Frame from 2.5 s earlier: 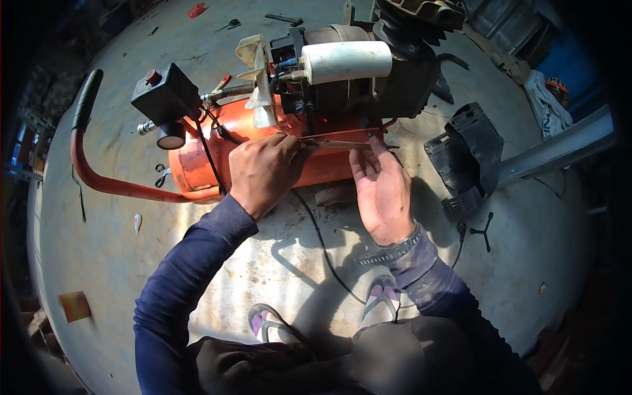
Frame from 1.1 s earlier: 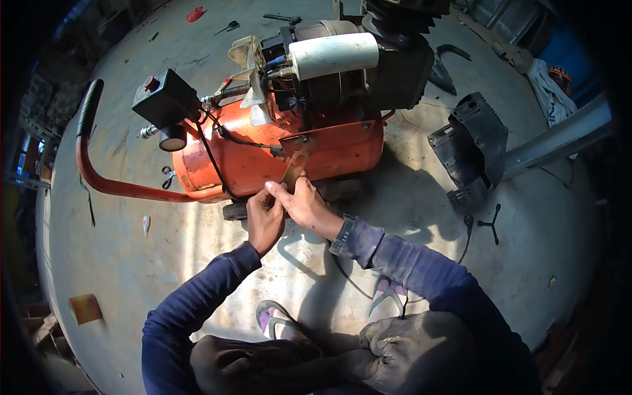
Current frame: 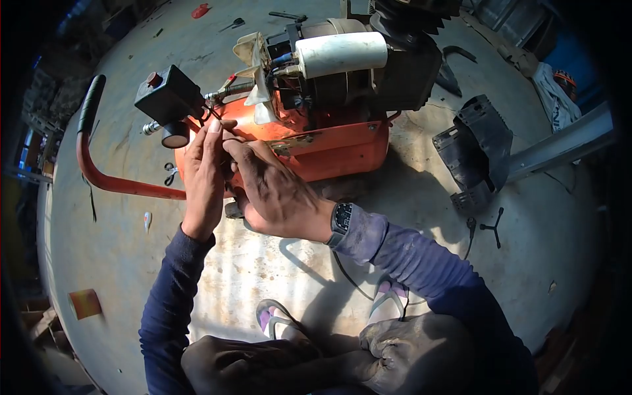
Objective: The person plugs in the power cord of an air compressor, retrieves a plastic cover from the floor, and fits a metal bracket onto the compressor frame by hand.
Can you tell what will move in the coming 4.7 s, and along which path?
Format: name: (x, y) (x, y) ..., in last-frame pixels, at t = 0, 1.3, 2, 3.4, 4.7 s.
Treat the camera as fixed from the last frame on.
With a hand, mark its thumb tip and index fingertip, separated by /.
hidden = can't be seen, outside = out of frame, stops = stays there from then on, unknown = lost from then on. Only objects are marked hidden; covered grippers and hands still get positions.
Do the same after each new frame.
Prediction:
flat brass-colored metal wrench plate: (265, 146) hidden (358, 133) (312, 162) (294, 166)
left hand: (207, 126)/(233, 124) (340, 167)/(344, 155) (337, 141)/(329, 135) (298, 179)/(302, 165) (292, 178)/(287, 175)
right hand: (246, 185)/(227, 138) (335, 193)/(340, 177) (336, 207)/(332, 204) (309, 194)/(305, 169) (289, 244)/(289, 238)

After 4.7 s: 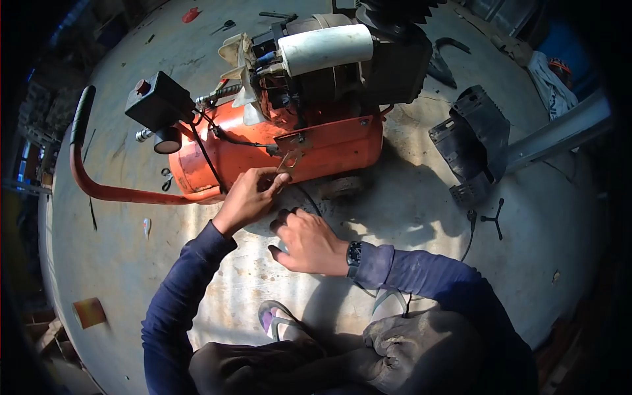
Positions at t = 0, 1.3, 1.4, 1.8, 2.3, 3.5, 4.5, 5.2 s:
flat brass-colored metal wrench plate: (287, 166) (263, 160) (276, 167) (358, 163) (331, 162) (324, 150) (331, 145) (317, 157)
left hand: (285, 178)/(281, 175) (236, 166)/(237, 161) (256, 175)/(259, 173) (325, 182)/(322, 174) (300, 141)/(305, 148) (297, 149)/(295, 142) (298, 149)/(295, 146) (294, 149)/(290, 143)
right hand: (286, 245)/(286, 239) (254, 221)/(259, 178) (263, 204)/(268, 189) (337, 172)/(339, 168) (332, 169)/(343, 159) (329, 149)/(332, 151) (335, 145)/(346, 147) (321, 156)/(327, 161)

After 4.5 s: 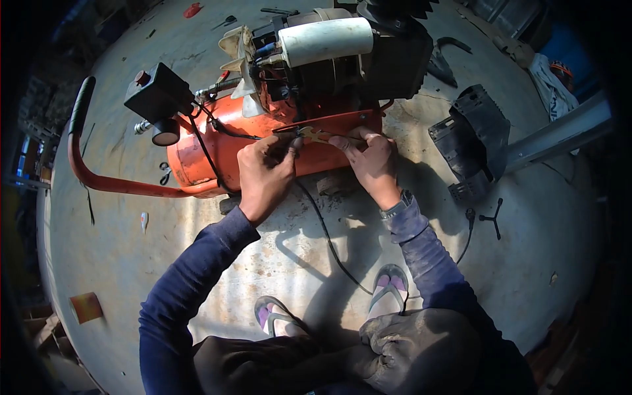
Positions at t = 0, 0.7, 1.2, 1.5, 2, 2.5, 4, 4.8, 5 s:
flat brass-colored metal wrench plate: (331, 139) (317, 151) (345, 124) (322, 96) (279, 149) (305, 155) (286, 159) (297, 160) (299, 160)
left hand: (297, 141)/(295, 139) (293, 142)/(290, 135) (321, 142)/(335, 111) (323, 118)/(316, 93) (247, 149)/(252, 154) (293, 170)/(296, 173) (268, 157)/(290, 160) (296, 142)/(264, 95) (256, 172)/(234, 147)
right hand: (335, 138)/(345, 141) (320, 149)/(326, 155) (358, 122)/(360, 123) (346, 122)/(357, 110) (266, 153)/(261, 159) (296, 156)/(304, 155) (278, 172)/(292, 166) (265, 134)/(262, 117) (226, 152)/(221, 134)

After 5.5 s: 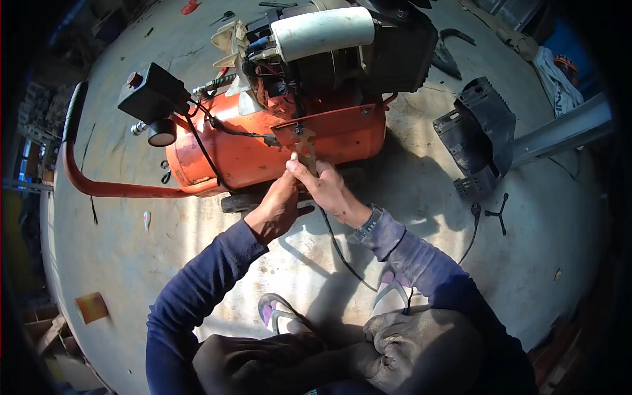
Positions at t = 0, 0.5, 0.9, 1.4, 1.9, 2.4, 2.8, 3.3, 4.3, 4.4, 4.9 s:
flat brass-colored metal wrench plate: (306, 158) (297, 115) (244, 134) (301, 152) (380, 147) (370, 133) (359, 141) (399, 96) (427, 128) (413, 146) (334, 144)
left hand: (292, 158)/(311, 168) (288, 133)/(267, 101) (251, 144)/(221, 124) (253, 160)/(239, 149) (287, 151)/(290, 130) (294, 147)/(292, 139) (304, 144)/(299, 139) (382, 121)/(388, 100) (343, 159)/(336, 146) (337, 155)/(331, 137) (295, 150)/(289, 137)
right hand: (288, 167)/(293, 174) (294, 118)/(301, 105) (264, 183)/(266, 173) (285, 153)/(283, 164) (384, 144)/(379, 154) (369, 126)/(366, 131) (363, 129)/(358, 130) (415, 95)/(412, 88) (444, 134)/(445, 133) (437, 145)/(437, 144) (363, 150)/(372, 146)

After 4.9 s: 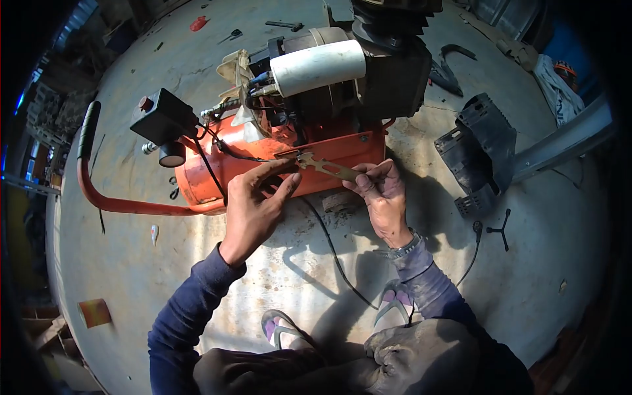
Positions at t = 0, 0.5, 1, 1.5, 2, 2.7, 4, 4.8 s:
flat brass-colored metal wrench plate: (333, 170) (337, 168) (328, 169) (304, 180) (297, 182) (296, 181) (385, 193) (362, 128)
left hand: (295, 177)/(290, 164) (299, 166)/(294, 158) (296, 167)/(293, 158) (292, 166)/(295, 154) (289, 168)/(296, 156) (289, 165)/(294, 153) (297, 157)/(285, 157) (305, 151)/(295, 147)
right hand: (360, 176)/(369, 172) (360, 172)/(368, 168) (340, 174)/(344, 176) (311, 186)/(306, 189) (299, 189)/(294, 192) (298, 187)/(292, 187) (372, 204)/(371, 197) (363, 141)/(374, 148)

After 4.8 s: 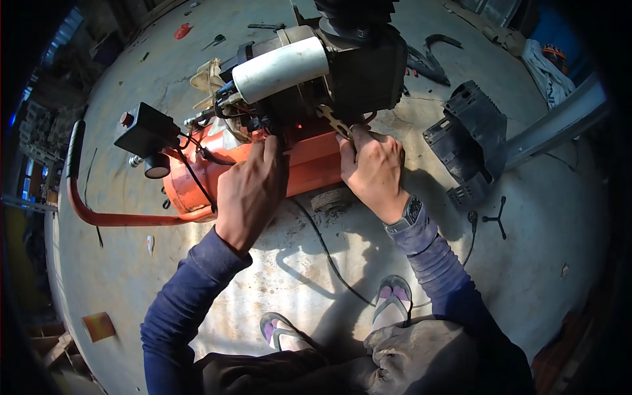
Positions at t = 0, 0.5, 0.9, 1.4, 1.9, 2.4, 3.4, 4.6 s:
flat brass-colored metal wrench plate: (339, 125) (362, 181) (357, 194) (347, 159) (350, 155) (366, 126) hidden (358, 161)
left hand: (282, 154)/(272, 151) (292, 173)/(281, 186) (300, 262)/(293, 261) (327, 219)/(325, 202) (331, 144)/(326, 131) (336, 145)/(327, 133) (280, 182)/(273, 163) (346, 153)/(343, 131)
right hand: (341, 139)/(354, 144) (350, 190)/(355, 205) (354, 197)/(352, 206) (348, 160)/(346, 161) (350, 156)/(350, 153) (391, 119)/(391, 117) (294, 181)/(274, 164) (363, 175)/(358, 174)

